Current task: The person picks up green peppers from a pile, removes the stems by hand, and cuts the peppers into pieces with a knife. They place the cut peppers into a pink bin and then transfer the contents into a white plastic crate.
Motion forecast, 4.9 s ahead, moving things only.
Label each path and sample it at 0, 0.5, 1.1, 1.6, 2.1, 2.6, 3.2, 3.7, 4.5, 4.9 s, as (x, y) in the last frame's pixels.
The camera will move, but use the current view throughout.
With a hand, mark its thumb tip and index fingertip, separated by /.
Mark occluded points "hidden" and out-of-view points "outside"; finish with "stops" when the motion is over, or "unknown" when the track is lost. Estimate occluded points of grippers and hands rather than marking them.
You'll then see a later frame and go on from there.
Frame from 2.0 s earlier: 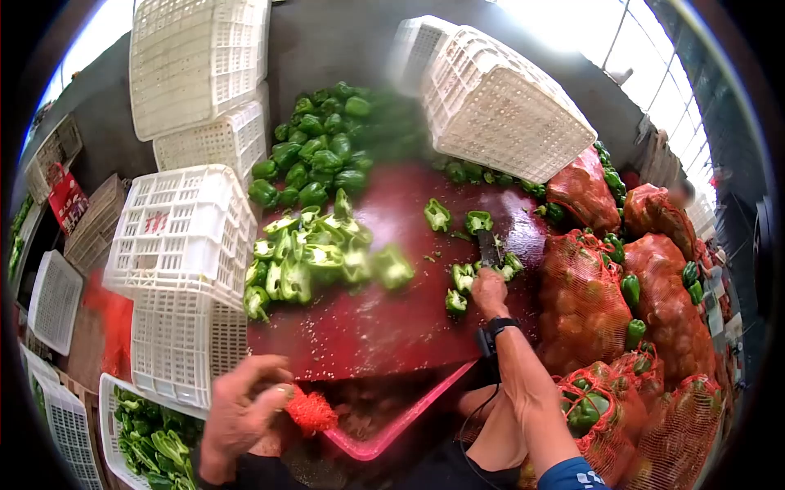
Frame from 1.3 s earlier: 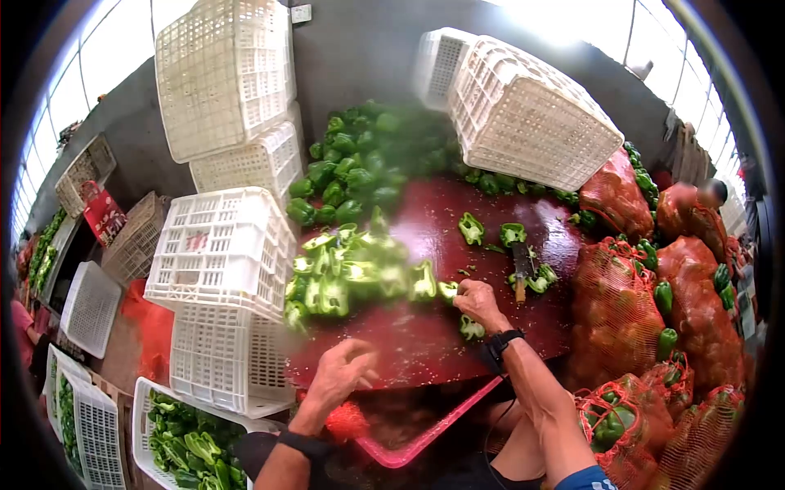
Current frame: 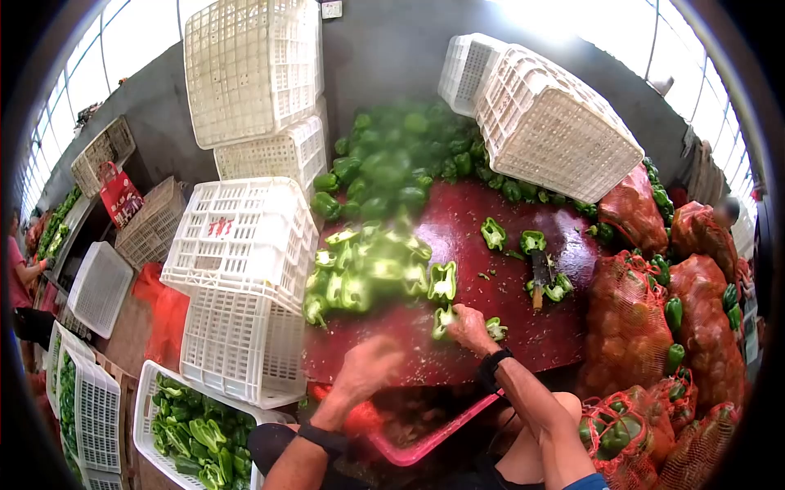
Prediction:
small green pepper piece: (443, 321) (384, 354) (381, 361) (378, 367) (257, 343) (149, 408) hidden hidden hidden hidden
green pepper half: hidden hidden hidden hidden hidden hidden (386, 270) (389, 299) (361, 370) (367, 388)
left hand: (400, 357)/(397, 351) (375, 336)/(374, 326) (376, 353)/(380, 342) (369, 352)/(374, 342) (252, 346)/(244, 322) (152, 412)/(136, 402) (308, 396)/(308, 371) (361, 380)/(361, 373) (355, 349)/(364, 335) (371, 369)/(377, 358)
right hand: (450, 321)/(454, 313) (389, 355)/(390, 344) (380, 373)/(379, 349) (390, 358)/(384, 340) (406, 350)/(417, 350) (386, 352)/(398, 352) (380, 275)/(391, 270) (386, 313)/(399, 301) (369, 382)/(362, 371) (371, 398)/(362, 386)

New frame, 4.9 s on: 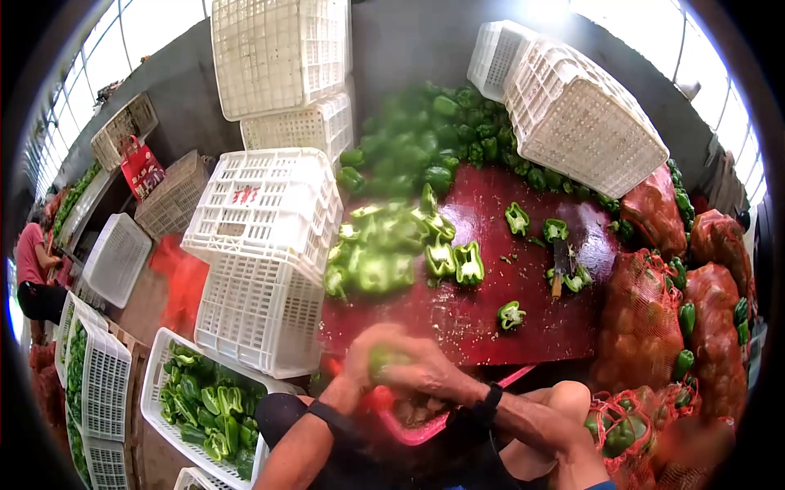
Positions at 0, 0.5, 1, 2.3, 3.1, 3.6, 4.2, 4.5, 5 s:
small green pepper piece: (510, 316) (510, 316) (510, 316) (367, 365) (368, 368) (373, 369) (379, 371) (379, 373) (391, 383)
green pepper half: (384, 360) (370, 347) (216, 379) hidden hidden hidden hidden hidden hidden
left hand: (389, 342)/(396, 331) (358, 320)/(362, 302) (193, 356)/(195, 342) (342, 339)/(361, 340) (355, 337)/(387, 347) (369, 347)/(390, 359) (370, 351)/(383, 359) (364, 346)/(378, 353) (391, 373)/(400, 364)
right hand: (389, 369)/(381, 357) (415, 398)/(421, 394) (514, 290)/(520, 293) (383, 383)/(374, 364) (387, 389)/(375, 379) (380, 399)/(377, 387) (375, 405)/(379, 391) (383, 396)/(382, 387) (382, 398)/(385, 385)

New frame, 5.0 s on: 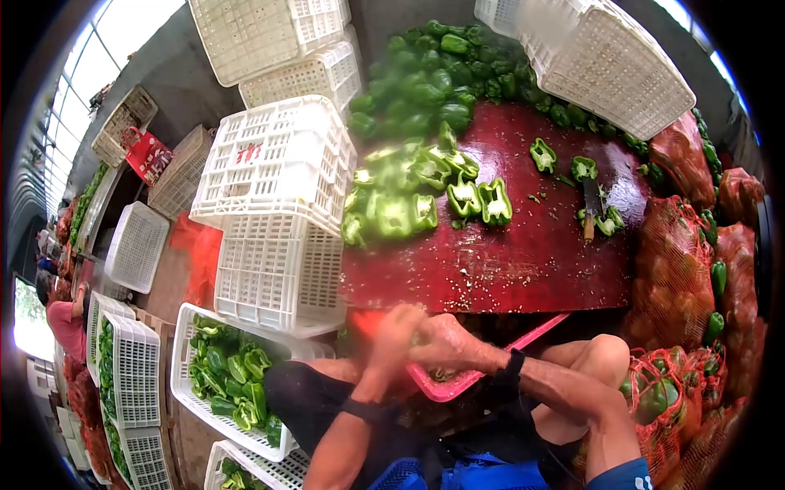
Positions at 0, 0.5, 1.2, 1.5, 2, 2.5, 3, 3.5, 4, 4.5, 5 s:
small green pepper piece: (418, 336) (407, 330) (396, 327) (397, 333) (380, 321) (417, 340) (415, 334) hidden hidden hidden hidden
green pepper half: (394, 216) (394, 216) (394, 216) (394, 216) (394, 216) (379, 217) (391, 247) (381, 318) (401, 333) (408, 344) (409, 345)
green pepper half: (424, 212) (424, 212) (424, 212) (424, 212) (424, 212) (411, 220) (399, 228) (448, 220) stops
left hand: (416, 325)/(426, 315) (390, 302)/(402, 308) (386, 304)/(389, 302) (393, 307)/(398, 299) (364, 301)/(365, 295) (384, 310)/(384, 307) (381, 307)/(379, 299) (378, 311)/(385, 290) (394, 319)/(416, 309) (411, 319)/(421, 311) (411, 318)/(420, 312)
right hand: (406, 354)/(410, 339) (418, 359)/(421, 359) (427, 313)/(425, 304) (400, 345)/(399, 337) (426, 382)/(430, 377) (391, 210)/(387, 206) (395, 234)/(408, 223) (401, 326)/(395, 312) (425, 362)/(411, 333) (416, 372)/(418, 342) (419, 369)/(420, 351)

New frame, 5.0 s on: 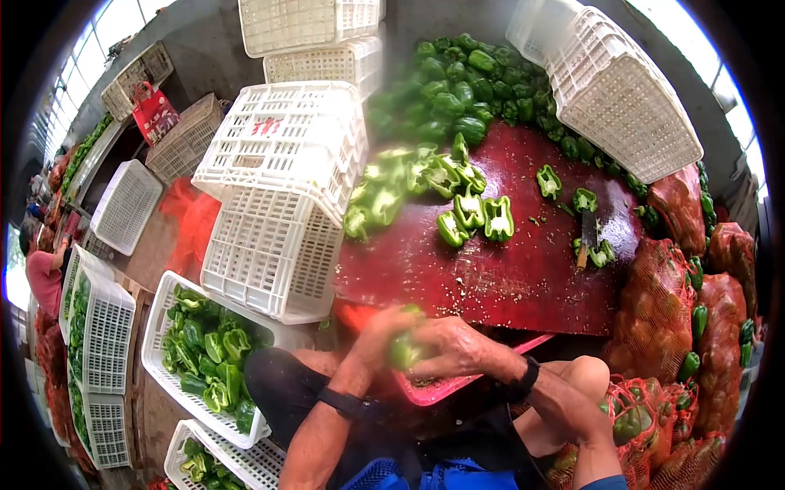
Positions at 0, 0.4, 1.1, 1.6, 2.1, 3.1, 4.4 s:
green pepper half: (406, 343) (403, 330) (395, 276) (422, 269) (422, 265) hidden hidden
green pepper half: (469, 211) (469, 211) (469, 211) (469, 211) (469, 211) (469, 211) (408, 295)
left hand: (411, 317)/(419, 313) (397, 308)/(412, 305) (402, 283)/(380, 244) (409, 253)/(403, 241) (418, 268)/(410, 251) (257, 357)/(253, 343) (402, 258)/(418, 261)
right hand: (414, 368)/(416, 350) (414, 349)/(413, 338) (468, 302)/(475, 296) (489, 285)/(492, 279) (448, 269)/(452, 269) (437, 255)/(440, 261) (412, 283)/(414, 268)

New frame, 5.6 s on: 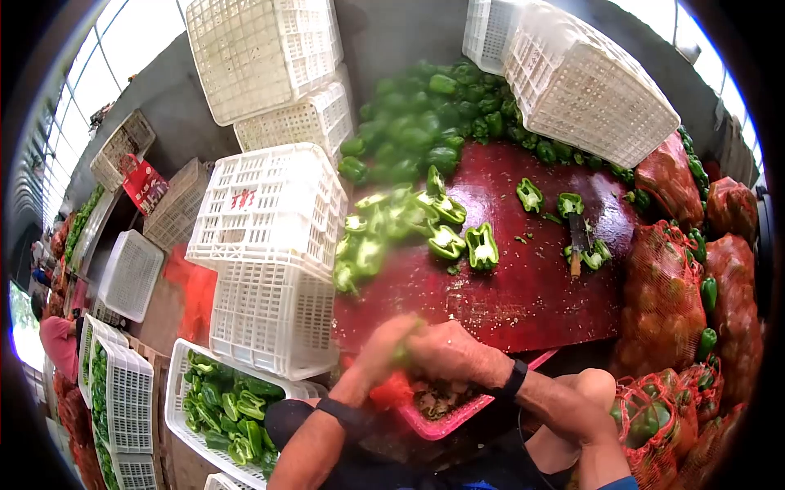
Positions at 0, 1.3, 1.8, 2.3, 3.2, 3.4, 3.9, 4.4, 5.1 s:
green pepper half: (404, 347) (396, 353) (403, 360) (407, 353) (398, 366) (405, 365) (395, 356) (403, 340) (223, 389)
large green pepper half: (482, 246) (480, 252) (474, 265) (455, 299) (397, 334) (399, 332) (397, 328) (379, 320) (195, 392)
left hand: (412, 322)/(426, 326) (394, 328)/(398, 326) (408, 333)/(409, 331) (406, 327)/(408, 335) (408, 348)/(406, 323) (408, 342)/(406, 320) (386, 342)/(387, 316) (374, 345)/(367, 311) (208, 414)/(180, 394)
right hand: (416, 358)/(413, 348) (489, 261)/(487, 263) (477, 263)/(485, 276) (458, 304)/(467, 296) (414, 330)/(418, 320) (416, 330)/(420, 320) (417, 310)/(405, 305) (413, 313)/(408, 313) (378, 315)/(380, 320)

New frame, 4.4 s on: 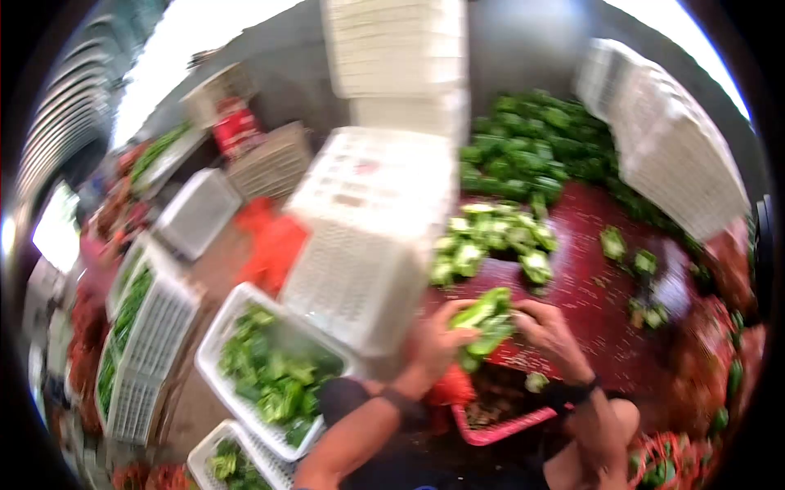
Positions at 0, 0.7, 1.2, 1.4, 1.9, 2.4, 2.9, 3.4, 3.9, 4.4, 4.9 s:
green pepper half: (482, 343) (272, 352) hidden hidden hidden hidden hidden hidden hidden hidden hidden
large green pepper half: (483, 315) (275, 338) hidden hidden hidden hidden hidden hidden hidden hidden hidden
green pepper piece: hidden hidden hidden hidden (442, 278) (490, 306) (472, 356) (497, 346) (520, 336) (518, 349) (511, 355)
left hand: (474, 336)/(473, 304) (281, 363)/(259, 335) (270, 399)/(265, 393) (278, 346)/(278, 334) (435, 337)/(436, 331) (460, 336)/(456, 335) (470, 319)/(488, 331) (499, 325)/(495, 317) (516, 323)/(517, 314) (515, 330)/(517, 332) (513, 335)/(515, 338)
right hand: (518, 315)/(510, 315) (490, 309)/(487, 315) (522, 294)/(519, 298) (495, 275)/(495, 277) (444, 280)/(448, 275) (503, 310)/(505, 309) (485, 346)/(482, 337) (504, 343)/(501, 331) (523, 357)/(514, 349) (517, 359)/(512, 354) (509, 369)/(505, 369)

